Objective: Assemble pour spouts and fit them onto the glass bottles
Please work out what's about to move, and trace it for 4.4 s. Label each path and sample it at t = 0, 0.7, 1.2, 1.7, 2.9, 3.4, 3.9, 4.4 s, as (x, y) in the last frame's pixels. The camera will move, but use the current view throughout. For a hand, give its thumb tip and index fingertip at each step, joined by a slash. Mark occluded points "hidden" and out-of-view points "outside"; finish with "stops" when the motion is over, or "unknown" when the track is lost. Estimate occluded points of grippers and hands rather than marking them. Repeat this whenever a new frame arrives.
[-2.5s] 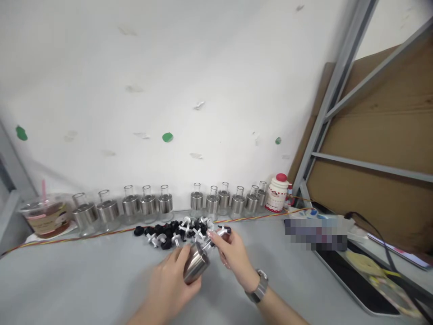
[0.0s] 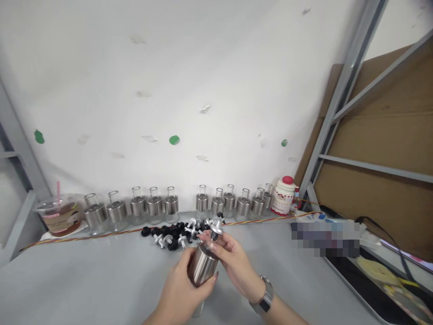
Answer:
glass bottle with steel sleeve: (203, 266) (187, 199) (184, 207) stops
assembled pour spout with black flap: (216, 228) (188, 179) (186, 190) stops
silver metal spout: hidden hidden hidden hidden hidden (196, 249) (187, 241) (190, 249)
black rubber stopper: hidden hidden hidden hidden (209, 233) (211, 227) (208, 234) (198, 247)
left hand: (213, 274)/(206, 255) (188, 246)/(175, 227) (189, 256)/(177, 235) (191, 250)/(185, 233) (201, 261)/(206, 255) (198, 255)/(198, 252) (187, 237)/(190, 233) (191, 241)/(196, 242)
right hand: (211, 246)/(208, 234) (184, 186)/(187, 182) (183, 196)/(184, 191) (208, 241)/(204, 239) (211, 235)/(207, 231) (212, 229)/(210, 221) (214, 230)/(210, 224) (198, 251)/(197, 240)

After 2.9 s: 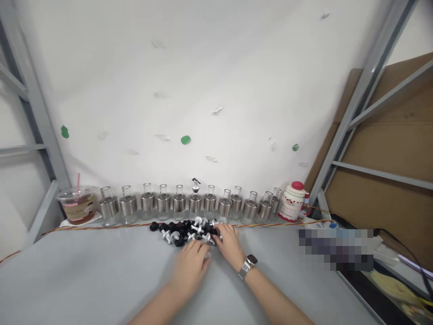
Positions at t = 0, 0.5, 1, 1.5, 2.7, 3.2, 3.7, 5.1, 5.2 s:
silver metal spout: hidden (202, 246) (194, 238) (197, 246) (199, 246) (201, 242) (205, 251) stops
black rubber stopper: (215, 233) (218, 227) (215, 232) (205, 244) (201, 244) (199, 239) (205, 259) stops
left hand: (207, 259)/(212, 254) (204, 253)/(204, 250) (195, 234)/(198, 230) (199, 238)/(203, 240) (207, 248)/(208, 241) (205, 240)/(206, 234) (203, 247)/(200, 261) stops
right hand: (217, 235)/(213, 231) (218, 229)/(217, 221) (222, 229)/(217, 223) (206, 248)/(205, 238) (203, 260)/(211, 230) (212, 249)/(211, 232) (209, 249)/(200, 255) (206, 245)/(198, 256) (206, 247)/(198, 259)

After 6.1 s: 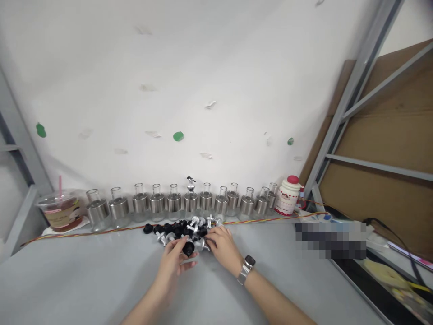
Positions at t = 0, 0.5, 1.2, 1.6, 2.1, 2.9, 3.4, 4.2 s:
silver metal spout: (188, 246) (188, 248) (188, 247) (187, 243) (204, 250) (203, 247) (203, 248) (183, 245)
black rubber stopper: (189, 248) (189, 250) (188, 249) (188, 247) (201, 259) (199, 255) (199, 259) (180, 250)
left hand: (192, 237)/(185, 241) (192, 238)/(185, 243) (189, 238)/(184, 242) (192, 237)/(189, 236) (203, 248)/(208, 244) (206, 252)/(205, 245) (202, 247)/(204, 244) (186, 235)/(189, 234)
right hand: (209, 239)/(202, 239) (212, 240)/(207, 243) (209, 253)/(205, 250) (209, 245)/(208, 246) (212, 234)/(212, 236) (212, 235)/(209, 240) (221, 232)/(210, 238) (210, 243)/(206, 243)

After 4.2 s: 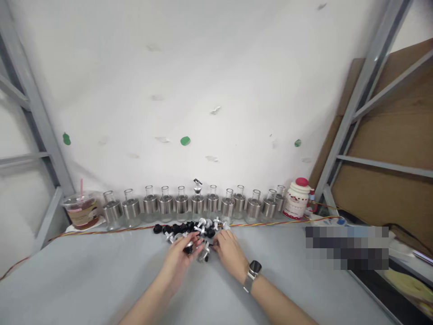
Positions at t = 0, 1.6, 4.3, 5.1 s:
silver metal spout: (191, 245) (198, 258) stops
left hand: (193, 236)/(197, 234) (213, 254)/(208, 261) stops
right hand: (216, 245)/(213, 244) (323, 224)/(325, 219) (337, 241)/(347, 242) (326, 235)/(331, 232)

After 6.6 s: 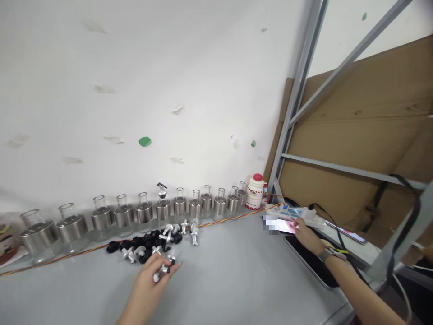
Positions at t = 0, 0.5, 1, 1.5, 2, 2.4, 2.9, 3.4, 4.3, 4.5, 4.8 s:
silver metal spout: (160, 273) (159, 272) (160, 278) (166, 285) (172, 263) (174, 269) (171, 281) (172, 266) (174, 272) (175, 274) (175, 270)
black rubber stopper: hidden hidden (158, 288) (165, 293) (166, 272) (169, 295) hidden hidden hidden hidden hidden
thin black spout flap: (172, 261) (171, 260) (172, 269) (177, 271) (187, 254) (181, 263) (180, 269) (187, 250) (182, 270) (180, 274) (181, 270)
left hand: (178, 266)/(171, 272) (179, 265)/(172, 272) (173, 255)/(175, 267) (174, 261)/(177, 272) (182, 267)/(179, 257) (185, 267)/(186, 274) (174, 288)/(178, 281) (176, 269)/(180, 262) (179, 273)/(182, 272) (182, 275)/(183, 275) (180, 274)/(183, 276)
right hand: (291, 225)/(296, 225) (240, 242)/(236, 233) (179, 254)/(174, 249) (178, 258)/(181, 269) (188, 245)/(185, 250) (183, 253)/(181, 257) (180, 258)/(182, 262) (193, 247)/(195, 254) (190, 261)/(191, 267) (188, 262)/(190, 270) (189, 259)/(191, 267)

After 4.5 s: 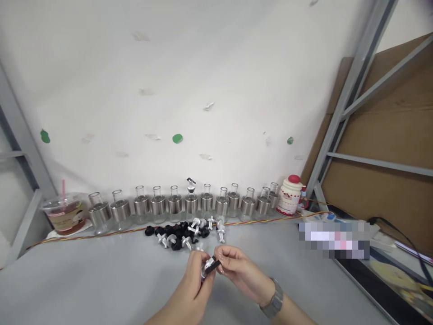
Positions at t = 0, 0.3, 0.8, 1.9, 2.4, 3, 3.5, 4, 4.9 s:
silver metal spout: (207, 265) (206, 262) (205, 270) (209, 270) (206, 275) (203, 278) (199, 276) (196, 262) (198, 255)
thin black spout flap: (212, 266) (214, 263) (212, 265) (214, 261) (212, 263) (210, 265) (206, 263) (199, 250) (201, 248)
left hand: (214, 268)/(215, 268) (211, 266)/(214, 269) (213, 271)/(216, 270) (210, 261)/(213, 273) (207, 254)/(208, 253) (209, 252)/(213, 259) (209, 250)/(205, 270) (197, 240)/(201, 259) (199, 244)/(202, 246)
right hand: (221, 257)/(222, 265) (222, 254)/(222, 262) (219, 255)/(220, 264) (217, 251)/(218, 264) (218, 255)/(218, 254) (215, 258)/(210, 255) (219, 249)/(220, 261) (222, 239)/(225, 257) (222, 237)/(225, 251)

